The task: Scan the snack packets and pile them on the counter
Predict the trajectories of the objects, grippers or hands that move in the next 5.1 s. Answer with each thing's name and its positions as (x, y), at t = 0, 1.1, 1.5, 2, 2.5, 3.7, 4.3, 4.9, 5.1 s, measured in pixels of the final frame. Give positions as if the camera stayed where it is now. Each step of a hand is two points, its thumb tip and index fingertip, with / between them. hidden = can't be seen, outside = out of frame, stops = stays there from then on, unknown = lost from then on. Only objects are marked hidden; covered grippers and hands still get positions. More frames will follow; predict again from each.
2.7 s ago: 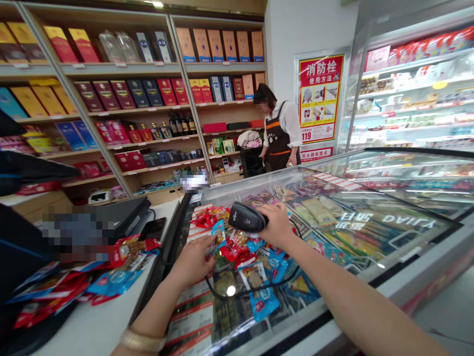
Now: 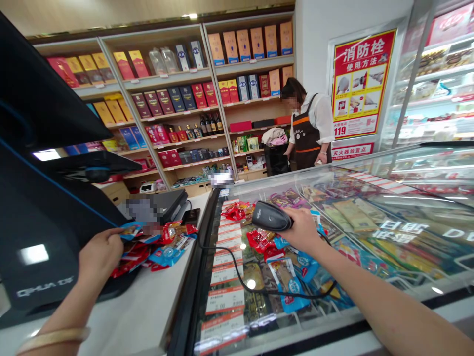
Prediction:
black barcode scanner: (271, 218) (277, 209) (277, 208) (280, 206) (272, 218) (266, 225) (270, 220) (273, 217) (274, 214)
blue snack packet: (132, 231) (126, 242) (126, 242) (126, 242) (126, 242) (126, 242) hidden hidden hidden
red snack packet: hidden (257, 235) (256, 238) (236, 223) (233, 222) (232, 222) (172, 211) hidden hidden
left hand: (116, 236)/(124, 234) (262, 240)/(257, 226) (255, 243)/(260, 231) (230, 216)/(231, 231) (223, 216)/(222, 231) (223, 216)/(220, 234) (166, 216)/(169, 214) (168, 234)/(168, 230) (177, 227)/(175, 220)
right hand: (274, 227)/(275, 222) (277, 219)/(282, 214) (279, 219)/(283, 214) (281, 216)/(285, 213) (279, 227)/(277, 220) (273, 233)/(273, 228) (277, 229)/(276, 222) (278, 226)/(277, 220) (279, 223)/(279, 217)

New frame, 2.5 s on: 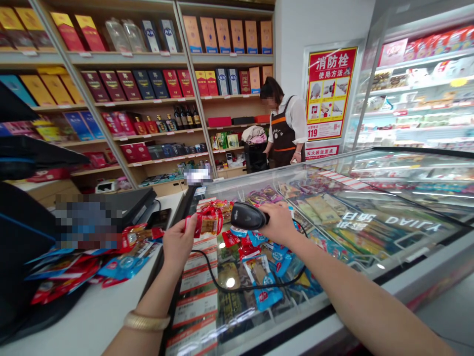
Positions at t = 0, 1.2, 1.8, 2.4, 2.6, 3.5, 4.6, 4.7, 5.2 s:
black barcode scanner: (249, 217) (242, 224) (247, 219) (249, 216) (251, 213) (253, 210) (244, 225) stops
red snack packet: (207, 223) (206, 223) (130, 215) hidden hidden hidden hidden hidden hidden
red snack packet: hidden hidden (230, 239) (230, 239) (230, 239) (222, 232) (204, 223) stops
left hand: (196, 218)/(195, 234) (195, 218)/(192, 237) (121, 221)/(126, 219) (124, 243)/(127, 238) (137, 233)/(136, 226) (214, 228)/(216, 230) (189, 218)/(185, 223) stops
right hand: (255, 225)/(254, 218) (250, 232)/(249, 227) (254, 228)/(253, 221) (254, 224)/(254, 218) (256, 222)/(256, 216) (255, 219)/(259, 214) (251, 232)/(251, 227) stops

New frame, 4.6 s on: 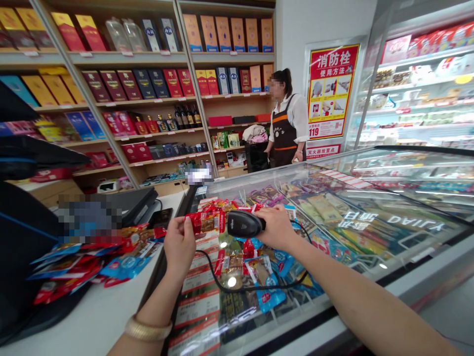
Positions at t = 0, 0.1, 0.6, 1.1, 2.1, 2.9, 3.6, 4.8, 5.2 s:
black barcode scanner: (245, 224) (245, 224) (247, 222) (249, 220) (250, 215) (252, 211) (243, 229) (247, 225) (248, 223)
red snack packet: (205, 222) (205, 222) (205, 220) (125, 220) hidden hidden hidden hidden hidden
red snack packet: (233, 262) (233, 262) (233, 262) (233, 262) (233, 262) (222, 213) (221, 226) (125, 225) (130, 239)
left hand: (190, 218)/(187, 222) (190, 218)/(187, 222) (190, 219)/(186, 223) (110, 231)/(116, 228) (173, 234)/(174, 222) (205, 213)/(196, 219) (208, 221)/(202, 226) (134, 227)/(132, 226) (119, 246)/(132, 237)
right hand: (253, 231)/(253, 227) (253, 231)/(253, 227) (255, 230)/(253, 224) (256, 227)/(254, 222) (256, 223)/(255, 216) (257, 221)/(258, 214) (253, 235)/(249, 226) (256, 229)/(252, 224) (257, 229)/(253, 221)

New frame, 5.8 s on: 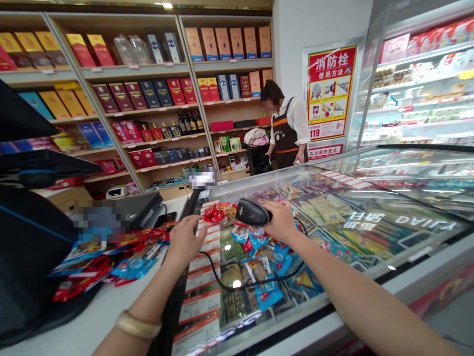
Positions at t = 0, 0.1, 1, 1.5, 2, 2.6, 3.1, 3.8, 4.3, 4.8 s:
blue snack packet: (241, 233) (241, 233) (219, 227) (208, 207) (212, 206) (212, 208) (150, 213) (83, 251) stops
left hand: (204, 226)/(204, 220) (221, 229)/(220, 228) (210, 224)/(206, 227) (202, 218)/(196, 227) (206, 219)/(200, 228) (206, 220)/(202, 228) (145, 224)/(149, 226) (182, 222)/(186, 215) (219, 219)/(225, 212) (204, 212)/(205, 214)
right hand: (258, 221)/(258, 216) (258, 221)/(258, 215) (261, 219)/(261, 213) (255, 227)/(254, 221) (253, 229)/(253, 221) (255, 228)/(254, 220) (257, 224)/(255, 218) (260, 218)/(260, 210) stops

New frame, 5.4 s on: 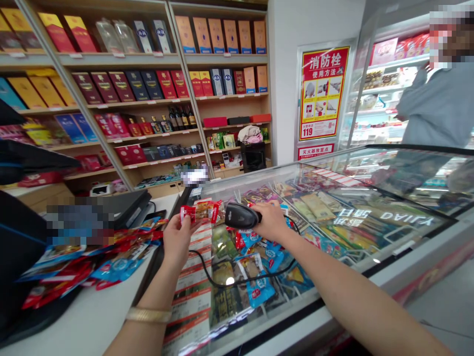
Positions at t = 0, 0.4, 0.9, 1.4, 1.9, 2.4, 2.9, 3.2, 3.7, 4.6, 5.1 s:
red snack packet: (201, 212) (203, 213) (197, 212) (133, 220) hidden hidden hidden hidden hidden hidden hidden
red snack packet: hidden hidden hidden (203, 210) (203, 210) (203, 210) (212, 211) (211, 221) (190, 217) (184, 215) (118, 234)
left hand: (191, 213)/(189, 215) (193, 214)/(191, 216) (189, 215)/(186, 220) (129, 225)/(133, 223) (140, 231)/(139, 230) (201, 208)/(195, 197) (211, 215)/(210, 211) (207, 227)/(210, 218) (193, 217)/(188, 225) (185, 219)/(185, 214) (112, 234)/(119, 227)

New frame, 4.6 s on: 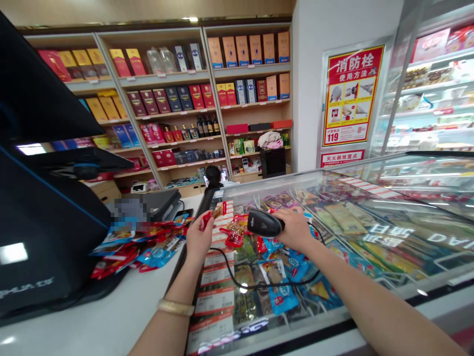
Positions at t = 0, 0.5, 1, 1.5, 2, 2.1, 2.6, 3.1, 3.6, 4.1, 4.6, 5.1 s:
red snack packet: (214, 214) (161, 224) hidden hidden hidden hidden hidden hidden hidden hidden hidden hidden
red snack packet: (234, 235) (234, 235) (234, 235) (240, 231) (232, 225) (231, 223) (234, 224) (200, 207) (157, 223) hidden hidden hidden
red snack packet: hidden hidden hidden hidden hidden hidden hidden (232, 228) (232, 228) (236, 225) (224, 219) (217, 211)
left hand: (212, 217)/(212, 213) (154, 225)/(159, 219) (169, 220)/(163, 208) (241, 241)/(238, 225) (228, 230)/(230, 235) (227, 228)/(229, 231) (228, 227)/(228, 224) (194, 216)/(198, 210) (150, 226)/(149, 214) (233, 231)/(233, 220) (217, 219)/(220, 224) (216, 218)/(217, 214)

